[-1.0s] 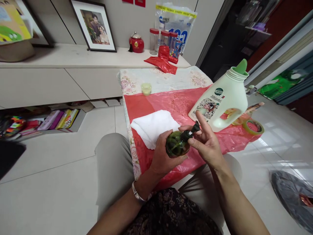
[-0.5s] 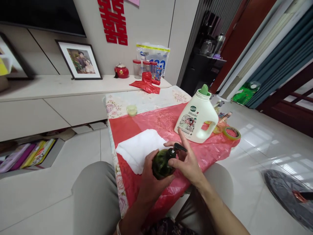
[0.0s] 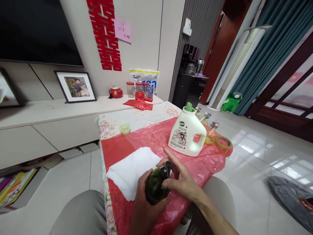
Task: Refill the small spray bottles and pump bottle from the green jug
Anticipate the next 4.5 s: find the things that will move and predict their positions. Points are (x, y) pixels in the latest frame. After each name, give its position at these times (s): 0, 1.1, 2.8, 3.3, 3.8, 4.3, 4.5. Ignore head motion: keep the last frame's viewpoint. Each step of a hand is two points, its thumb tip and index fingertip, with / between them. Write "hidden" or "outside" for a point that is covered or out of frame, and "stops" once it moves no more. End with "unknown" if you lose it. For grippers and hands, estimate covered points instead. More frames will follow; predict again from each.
dark green pump bottle: (157, 183) (166, 180) hidden hidden hidden hidden hidden
left hand: (164, 192)/(151, 171) (169, 186)/(152, 168) unknown
right hand: (161, 183)/(162, 149) (159, 175)/(164, 149) (210, 153)/(211, 153) (209, 152)/(209, 153) (214, 152)/(215, 150) (150, 194)/(148, 184) (156, 173)/(152, 176)

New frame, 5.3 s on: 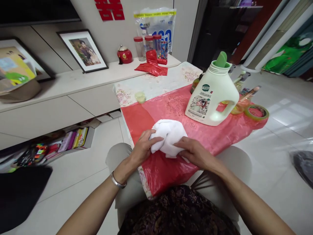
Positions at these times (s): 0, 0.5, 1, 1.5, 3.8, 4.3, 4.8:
white cloth: (168, 136) (166, 135) (167, 124) (167, 139) (173, 137) stops
left hand: (156, 142)/(163, 139) (137, 132)/(146, 130) (138, 118)/(143, 120) (134, 147)/(142, 149) unknown
right hand: (178, 151)/(170, 149) (199, 143)/(190, 137) (190, 121)/(190, 124) (192, 153)/(193, 157) unknown

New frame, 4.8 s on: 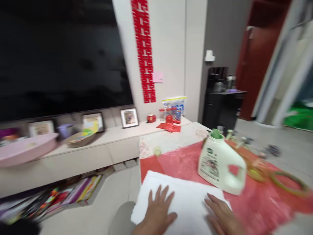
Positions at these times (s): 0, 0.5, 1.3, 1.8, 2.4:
left hand: (175, 216)/(175, 194) (185, 193)/(182, 176) (184, 189)/(180, 175) unknown
right hand: (210, 218)/(204, 204) (214, 205)/(208, 197) (251, 182)/(254, 174) (219, 205)/(217, 190) (201, 207)/(200, 188)

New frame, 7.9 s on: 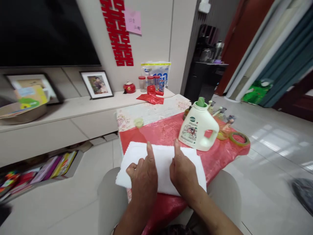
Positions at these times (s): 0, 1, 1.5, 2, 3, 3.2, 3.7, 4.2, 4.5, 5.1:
pale green detergent jug: (198, 127) (198, 127) (198, 127) (198, 127) (190, 129) (186, 133) (189, 130) stops
round yellow spray bottle: (224, 133) (222, 133) (233, 136) (185, 170) (151, 170) (157, 164) (169, 166) (172, 168) (171, 168) (177, 173)
grey and pink spray head with tube: (229, 121) (230, 122) (249, 123) (189, 149) (151, 149) (157, 143) (172, 144) (172, 147) (174, 145) (189, 138)
left hand: (145, 164)/(146, 143) (160, 165)/(166, 156) (176, 166)/(180, 152) (191, 177)/(184, 156) (159, 174)/(149, 154) (164, 171)/(153, 150) (178, 177)/(167, 149) (181, 185)/(171, 156) (181, 184)/(169, 156) (186, 192)/(179, 161)
right hand: (179, 161)/(178, 140) (224, 124)/(226, 123) (238, 127)/(238, 125) (195, 158)/(194, 144) (196, 132)/(197, 137) (191, 139)/(192, 140) (170, 156)/(175, 148) (171, 157)/(171, 152) (167, 158)/(171, 147) (180, 155)/(175, 140)

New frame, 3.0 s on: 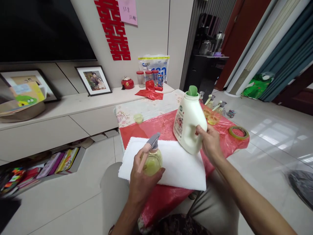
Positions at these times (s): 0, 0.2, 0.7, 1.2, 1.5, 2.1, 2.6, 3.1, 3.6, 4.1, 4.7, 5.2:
round yellow spray bottle: (152, 163) (157, 157) (168, 160) (167, 163) (168, 162) (176, 166) (176, 161) (169, 151) (173, 123) (169, 136) (166, 138) (160, 125)
grey and pink spray head with tube: (152, 142) (158, 136) (171, 137) (171, 140) (173, 137) (189, 130) (190, 129) (237, 104) (275, 119) (217, 126) (203, 130) (205, 131)
left hand: (160, 166)/(149, 147) (164, 163)/(153, 144) (178, 168)/(167, 142) (181, 176)/(171, 149) (181, 174)/(170, 149) (186, 182)/(179, 153) (185, 176)/(177, 149) (178, 166)/(168, 142) (177, 136)/(165, 119) (169, 145)/(157, 130) (169, 148)/(157, 135) (164, 137)/(153, 122)
right hand: (196, 125)/(197, 130) (191, 132)/(193, 133) (170, 148)/(175, 141) (171, 149)/(171, 144) (167, 150)/(171, 140) (180, 147)/(175, 132) (187, 136)/(180, 127) (215, 110)/(211, 107) (260, 115)/(250, 112) (210, 128)/(208, 131) (201, 128)/(203, 133) (195, 131)/(192, 140)

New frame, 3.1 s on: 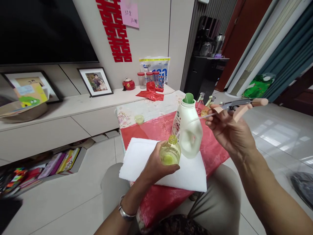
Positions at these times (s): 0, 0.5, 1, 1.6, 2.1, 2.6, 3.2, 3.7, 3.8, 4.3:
round yellow spray bottle: (170, 152) (168, 127) (161, 140) (160, 143) (156, 130) (169, 135) (218, 119) (215, 107) (216, 106) (213, 106)
grey and pink spray head with tube: (237, 106) (275, 120) (218, 128) (204, 131) (206, 132) (206, 132) (206, 132) (206, 132) (206, 132) hidden
left hand: (179, 167)/(169, 143) (178, 137)/(166, 120) (170, 146)/(158, 130) (169, 148)/(158, 136) (166, 138)/(154, 122) (183, 142)/(166, 125) (184, 147)/(180, 133) (168, 159)/(169, 150) stops
right hand: (216, 111)/(212, 108) (261, 116)/(250, 113) (211, 129)/(208, 132) (202, 129)/(204, 134) (196, 132)/(193, 141) (200, 141)/(203, 129) (212, 130)/(218, 104) (210, 116)/(210, 93) (210, 116)/(209, 92) (210, 116)/(206, 94)

